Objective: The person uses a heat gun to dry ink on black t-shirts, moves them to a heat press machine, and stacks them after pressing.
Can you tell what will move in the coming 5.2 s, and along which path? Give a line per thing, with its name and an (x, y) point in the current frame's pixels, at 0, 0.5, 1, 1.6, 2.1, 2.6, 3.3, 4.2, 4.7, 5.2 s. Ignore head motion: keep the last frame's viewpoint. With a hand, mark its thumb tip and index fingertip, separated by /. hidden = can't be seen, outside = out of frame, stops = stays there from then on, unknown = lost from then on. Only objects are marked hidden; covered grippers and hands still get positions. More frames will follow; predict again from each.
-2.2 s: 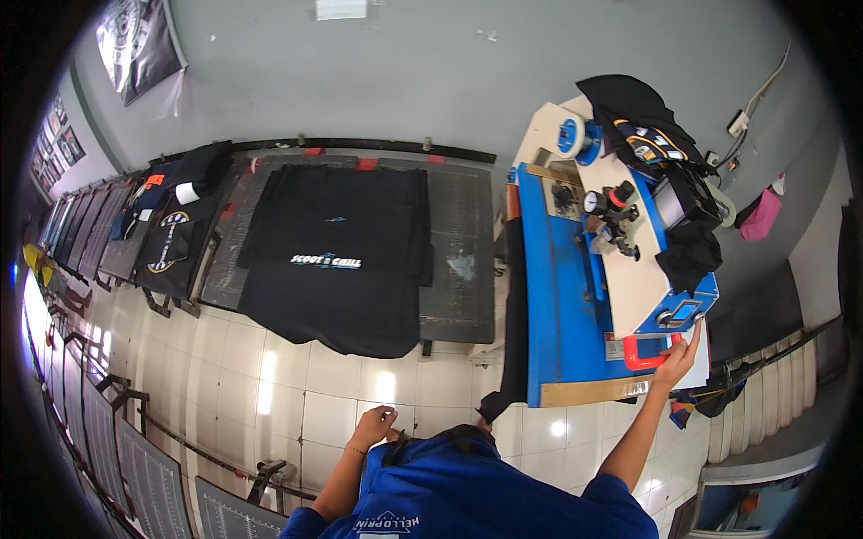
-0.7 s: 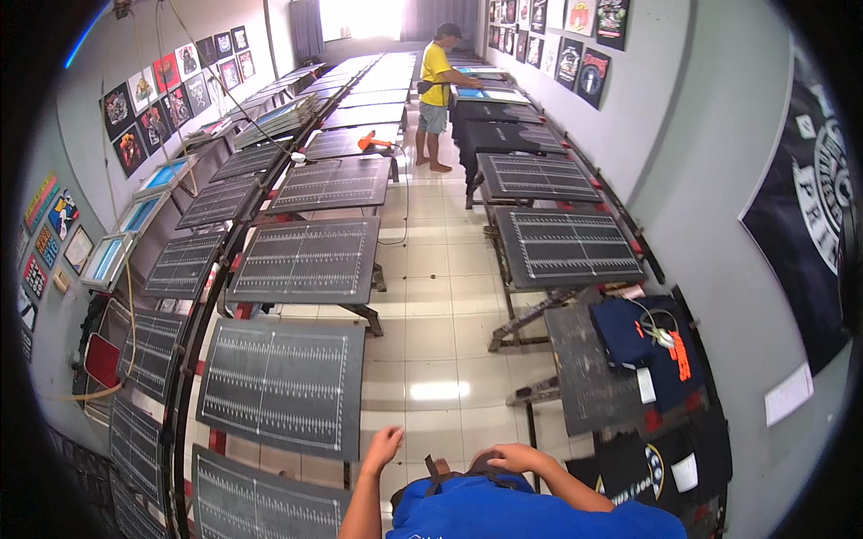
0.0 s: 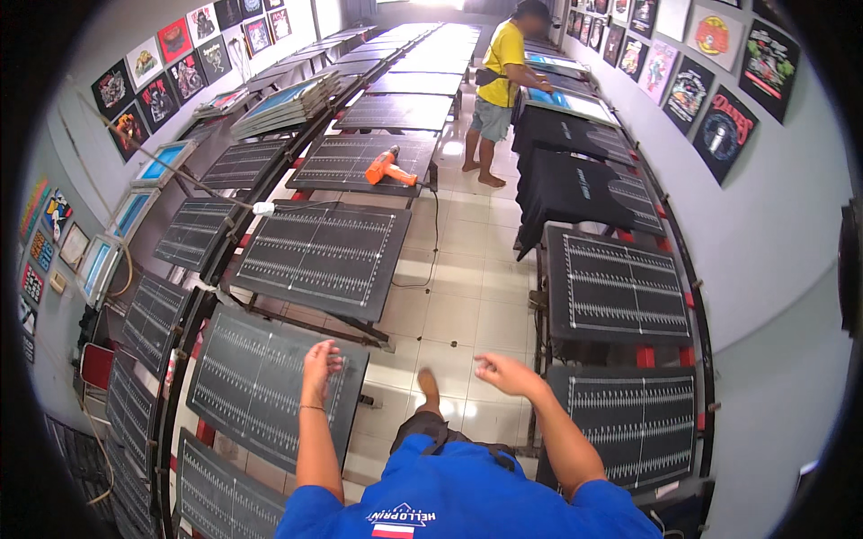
orange heat gun: (384, 167) (385, 165) (442, 147) (596, 142) (603, 149) (601, 150) (601, 150) (599, 152) (594, 151) (593, 144)
black power cord: (426, 282) (340, 213) (419, 167) (476, 118) (491, 126) (453, 145) (456, 153) stops
left hand: (326, 344)/(332, 343) (290, 214)/(289, 219) (402, 157)/(408, 171) (436, 70)/(435, 78) (463, 72)/(463, 79) (439, 104)/(440, 110) (437, 112)/(437, 121) stops
right hand: (478, 373)/(477, 359) (395, 182)/(405, 168) (451, 153)/(453, 150) (585, 146)/(591, 154) (592, 149)/(593, 161) (588, 149)/(588, 157) (587, 150)/(586, 158) (585, 152)/(584, 161) (580, 150)/(579, 159) (580, 145)/(579, 153)

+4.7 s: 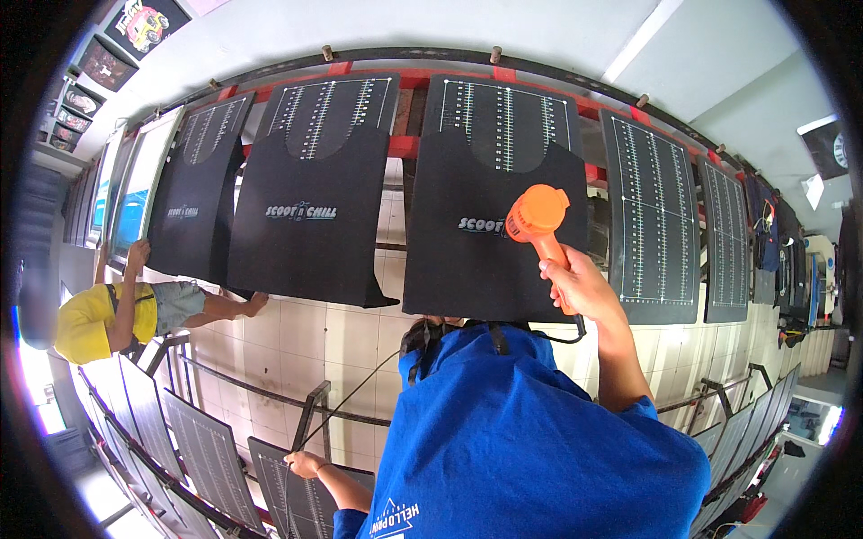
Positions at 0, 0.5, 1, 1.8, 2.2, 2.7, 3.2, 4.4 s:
orange heat gun: (538, 221) (510, 214) (488, 213) (527, 218) (540, 221) (558, 222) (571, 224) (547, 213)
right hand: (543, 264)/(543, 263) (521, 257)/(519, 256) (500, 255)/(502, 258) (533, 263)/(534, 261) (547, 263)/(547, 266) (563, 264)/(562, 266) (575, 264)/(573, 266) (557, 253)/(549, 253)

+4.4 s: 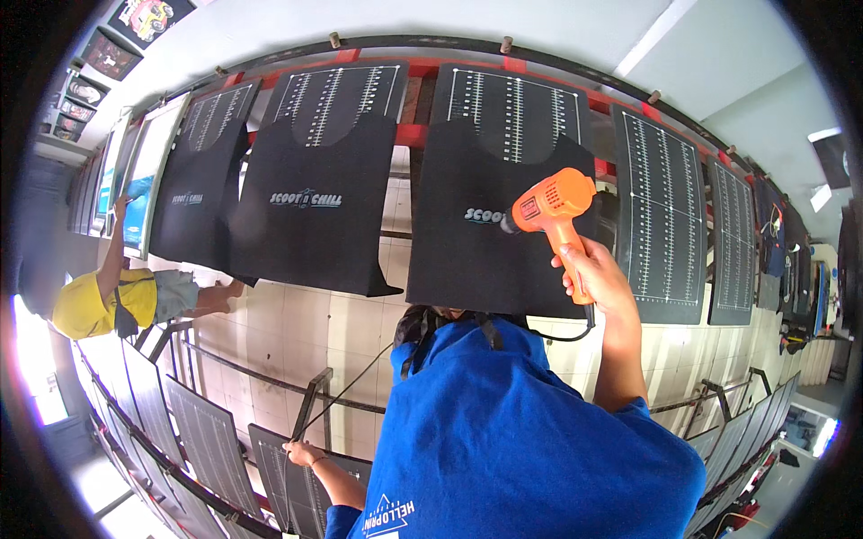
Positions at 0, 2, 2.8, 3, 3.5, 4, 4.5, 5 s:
orange heat gun: (556, 206) (278, 168) (269, 185) (254, 185) (242, 186) (257, 187) (274, 183) (279, 182)
black power cord: (337, 398) (262, 387) stops
left hand: (281, 442)/(298, 439) (244, 401)/(253, 404) (245, 408)/(252, 409) stops
right hand: (564, 248)/(556, 247) (276, 201)/(289, 203) (267, 218)/(282, 219) (254, 219)/(269, 218) (243, 217)/(257, 217) (258, 219)/(272, 218) (274, 220)/(288, 219) (278, 220)/(292, 220)

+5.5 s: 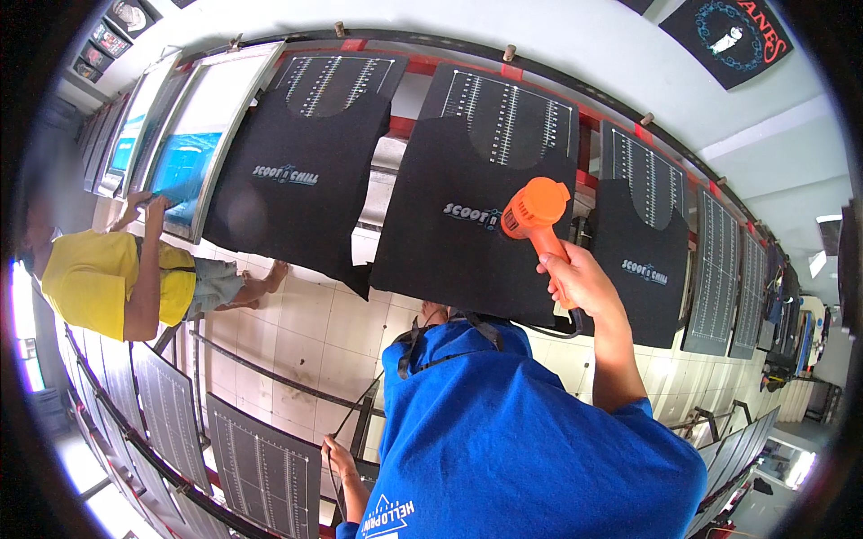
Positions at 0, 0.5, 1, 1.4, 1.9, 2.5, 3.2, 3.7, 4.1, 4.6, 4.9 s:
orange heat gun: (537, 214) (550, 218) (562, 223) (571, 225) (554, 219) (525, 205) (527, 198) (576, 225) (525, 213) (471, 195) (478, 194)
right hand: (543, 257)/(543, 258) (554, 261)/(552, 261) (567, 264)/(563, 264) (575, 266)/(572, 267) (559, 259)/(555, 259) (531, 248)/(528, 245) (529, 241)/(526, 239) (578, 264)/(573, 265) (534, 253)/(531, 255) (486, 236)/(485, 237) (493, 234)/(488, 231)

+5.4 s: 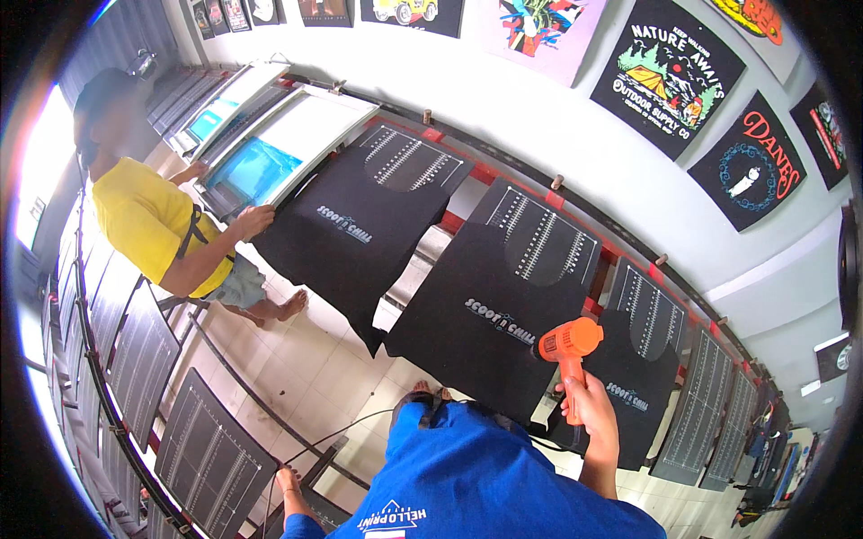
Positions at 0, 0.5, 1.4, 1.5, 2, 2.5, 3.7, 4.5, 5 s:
orange heat gun: (570, 346) (495, 303) (541, 316) (543, 311) (505, 313) (396, 248) (331, 177) (336, 181) (329, 184)
black power cord: (337, 430) (334, 436) (333, 436) (338, 438) (332, 435) (311, 398) (258, 387) stops
left hand: (275, 458)/(289, 464) (276, 445)/(290, 451) (276, 459)/(279, 459) (285, 456)/(287, 460) (286, 460)/(282, 453) (272, 438)/(286, 437) (209, 423)/(224, 417) stops
right hand: (568, 377)/(562, 376) (499, 338)/(496, 333) (533, 366)/(532, 343) (535, 369)/(535, 343) (508, 367)/(505, 356) (410, 294)/(411, 301) (339, 205)/(347, 214) (344, 208)/(352, 219) (338, 214)/(345, 223)

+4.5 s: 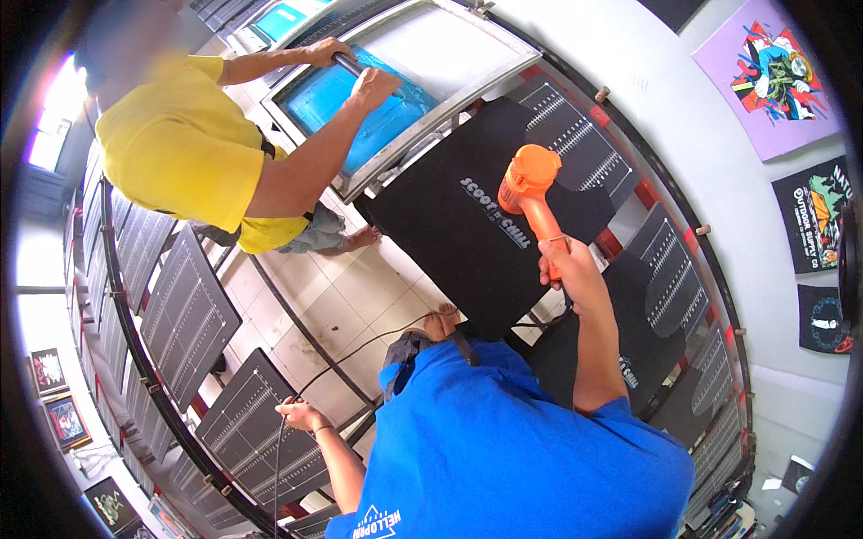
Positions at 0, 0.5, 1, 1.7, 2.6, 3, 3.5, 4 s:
orange heat gun: (530, 186) (522, 189) (523, 204) (538, 216) (555, 232) (555, 233) (552, 229) (535, 211)
right hand: (543, 240)/(540, 247) (535, 247)/(533, 253) (540, 264)/(539, 267) (554, 277)/(553, 280) (571, 294)/(568, 298) (572, 295)/(568, 299) (568, 293)/(566, 296) (552, 272)/(549, 275)

